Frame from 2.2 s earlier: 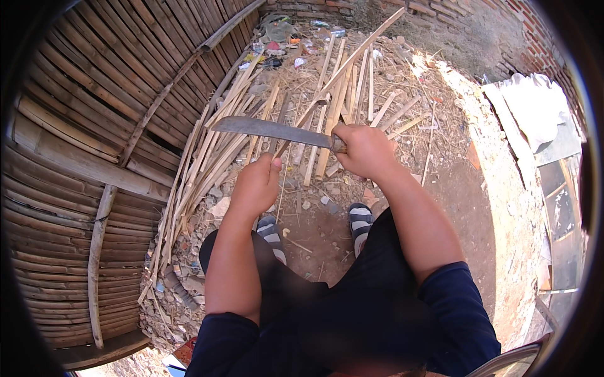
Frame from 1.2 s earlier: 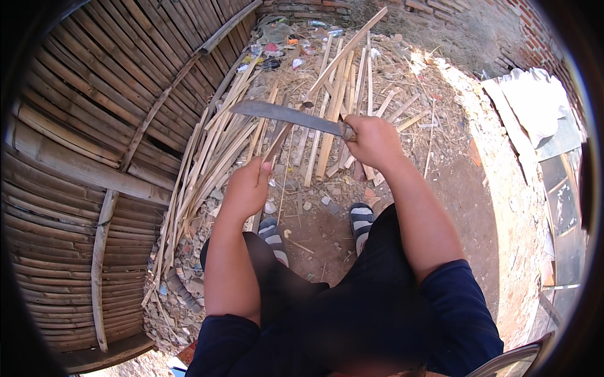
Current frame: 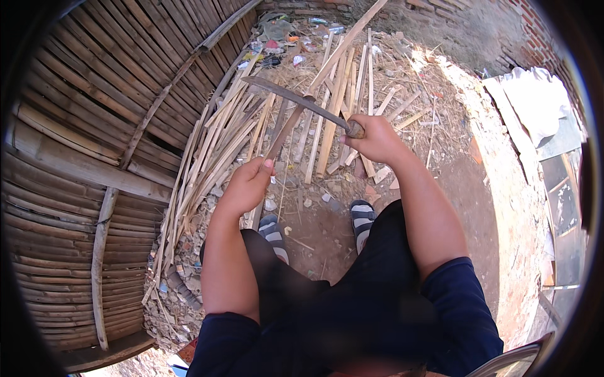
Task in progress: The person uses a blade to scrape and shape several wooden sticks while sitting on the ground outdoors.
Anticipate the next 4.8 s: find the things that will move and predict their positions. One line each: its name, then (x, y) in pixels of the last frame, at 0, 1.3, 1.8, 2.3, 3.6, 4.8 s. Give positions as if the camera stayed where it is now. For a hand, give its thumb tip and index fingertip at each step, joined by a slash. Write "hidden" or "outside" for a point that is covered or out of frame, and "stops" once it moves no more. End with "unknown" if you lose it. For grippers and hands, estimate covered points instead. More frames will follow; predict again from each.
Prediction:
machete with wooden handle: (311, 106) (311, 112) (305, 115) (315, 104) (313, 106) (300, 125)
long bamboo strip with a node: (308, 96) (311, 95) (312, 94) (321, 101) (321, 105) (323, 112)
left hand: (269, 162)/(271, 176) (282, 159)/(266, 171) (280, 155)/(264, 167) (283, 158)/(268, 171) stops
right hand: (344, 139)/(351, 129) (360, 133)/(361, 124) (355, 136)/(355, 126) (355, 140)/(358, 129) (347, 145)/(353, 129) (349, 147)/(348, 139)

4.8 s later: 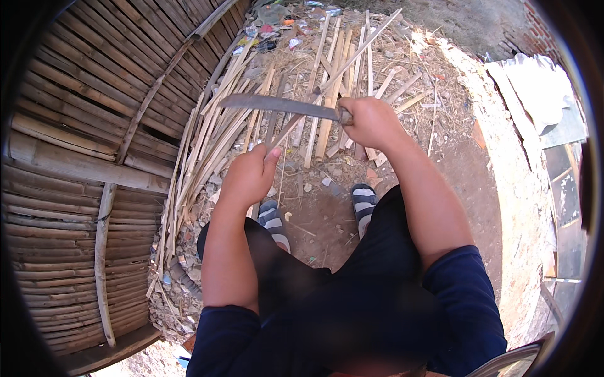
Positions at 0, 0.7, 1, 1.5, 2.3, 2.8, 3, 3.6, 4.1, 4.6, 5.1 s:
machete with wooden handle: (294, 107) (296, 108) (313, 101) (327, 73) (293, 111) (311, 90) (305, 99) (315, 80) (305, 79) (300, 81) (310, 75)
long bamboo strip with a node: (318, 93) (317, 90) (326, 99) (327, 84) (319, 85) (319, 86) (317, 81) (312, 71) (299, 62) (314, 71) (316, 70)
left hand: (279, 147)/(266, 160) (278, 147)/(264, 160) (280, 150)/(267, 160) (281, 145)/(269, 157) (277, 145)/(265, 157) (278, 148)/(265, 159) (279, 149)/(267, 158) (279, 140)/(279, 149) (279, 139)/(286, 150) (281, 141)/(289, 157) (280, 140)/(286, 158)
right hand: (348, 130)/(346, 121) (337, 137)/(339, 116) (365, 120)/(359, 109) (340, 127)/(338, 119) (346, 130)/(344, 120) (355, 118)/(354, 105) (351, 121)/(353, 110) (352, 111)/(359, 100) (344, 116)/(351, 103) (344, 115)/(349, 102) (348, 112)/(352, 100)

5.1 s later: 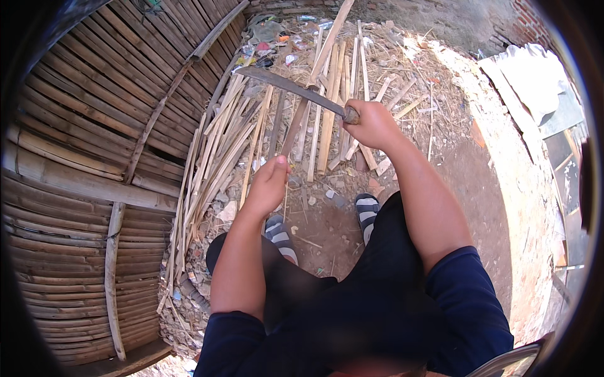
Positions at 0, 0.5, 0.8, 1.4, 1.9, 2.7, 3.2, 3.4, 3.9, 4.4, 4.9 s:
machete with wooden handle: (306, 93) (279, 118) (304, 96) (276, 123) (309, 84) (307, 92) (331, 64) (315, 75) (295, 115) (289, 130) (301, 104)
long bamboo strip with a node: (311, 88) (311, 83) (312, 90) (309, 83) (308, 79) (296, 84) (297, 77) (294, 77) (281, 81) (306, 97) (298, 97)
left hand: (281, 157)/(287, 174) (282, 157)/(287, 172) (283, 159)/(287, 174) (278, 158)/(286, 173) (277, 154)/(278, 164) (269, 157)/(277, 169) (275, 157)/(287, 168) (276, 156)/(288, 169) (278, 160)/(269, 167) (279, 164)/(268, 172) (271, 165)/(264, 175)
right hand: (345, 126)/(347, 114) (327, 142)/(328, 125) (353, 119)/(354, 112) (334, 132)/(336, 122) (335, 134)/(340, 121) (342, 128)/(353, 117) (340, 114)/(346, 117) (332, 124)/(339, 123) (345, 129)/(350, 116) (340, 135)/(343, 124) (351, 124)/(354, 114)

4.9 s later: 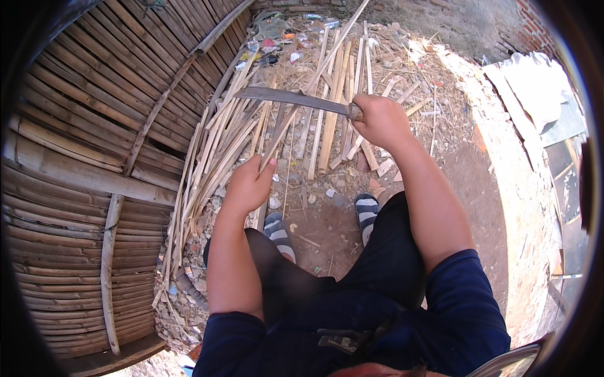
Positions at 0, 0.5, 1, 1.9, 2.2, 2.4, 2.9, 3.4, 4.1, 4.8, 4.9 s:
machete with wooden handle: (306, 101) (313, 101) (307, 110) (310, 107) (308, 114) (295, 133) (330, 83) (314, 123) (323, 101) (305, 110) (297, 127)
long bamboo strip with a node: (303, 94) (288, 91) (312, 104) (330, 95) (334, 100) (327, 95) (328, 93) (331, 95) (333, 101) (335, 92) (340, 94)
left hand: (273, 161)/(265, 171) (268, 156)/(254, 160) (278, 171)/(265, 169) (273, 160)/(260, 169) (275, 160)/(261, 168) (271, 160)/(259, 168) (280, 159)/(268, 171) (277, 161)/(266, 170) (280, 166)/(269, 176) (285, 160)/(273, 170) (284, 162)/(272, 171)
right hand: (355, 123)/(359, 113) (359, 124)/(362, 114) (355, 129)/(356, 117) (364, 125)/(364, 114) (359, 132)/(360, 120) (356, 133)/(357, 124) (357, 129)/(363, 119) (366, 136)/(360, 126) (369, 128)/(362, 115) (354, 139)/(345, 121) (355, 141)/(347, 127)

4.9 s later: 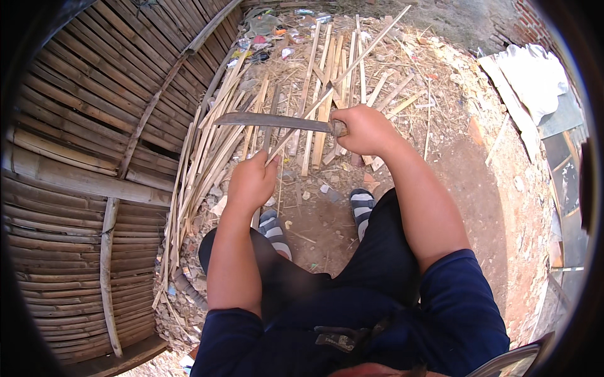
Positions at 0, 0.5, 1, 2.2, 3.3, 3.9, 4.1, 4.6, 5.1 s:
machete with wooden handle: (288, 123) (284, 136) (291, 126) (392, 44) (298, 96) (335, 62) (295, 109) (308, 96) (335, 64)
long bamboo strip with a node: (331, 89) (328, 92) (325, 88) (335, 100) (317, 87) (309, 82) stops
left hand: (275, 158)/(263, 168) (270, 161)/(258, 172) (274, 157)/(257, 171) (270, 162)/(253, 170) (271, 152)/(255, 167) (260, 149)/(249, 166) stops
right hand: (347, 135)/(339, 121) (342, 141)/(336, 130) (348, 136)/(344, 127) (359, 84)/(362, 79) (342, 122)/(347, 110) (356, 104)/(367, 96) (340, 132)/(345, 119) (349, 126)/(353, 110) (351, 112)/(358, 107)

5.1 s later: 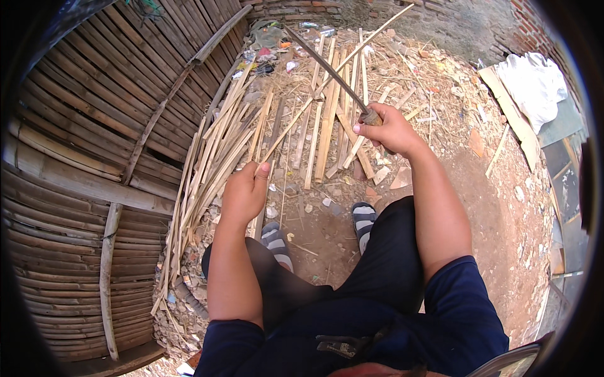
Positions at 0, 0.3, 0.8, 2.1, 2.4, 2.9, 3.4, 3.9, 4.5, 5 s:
machete with wooden handle: (340, 80) (333, 82) (331, 86) (330, 86) (360, 59) (330, 86) (335, 80) (329, 91) (355, 64) (327, 88)
long bamboo strip with a node: (312, 98) (312, 102) (305, 94) stops
right hand: (354, 128)/(361, 123) (357, 117)/(367, 112) (352, 125)/(367, 126) (353, 134)/(364, 133) (362, 112)/(373, 114) (349, 136)/(359, 133) (350, 130)/(361, 127) (348, 137)/(358, 134) (358, 116)/(367, 115) (345, 137)/(356, 133)

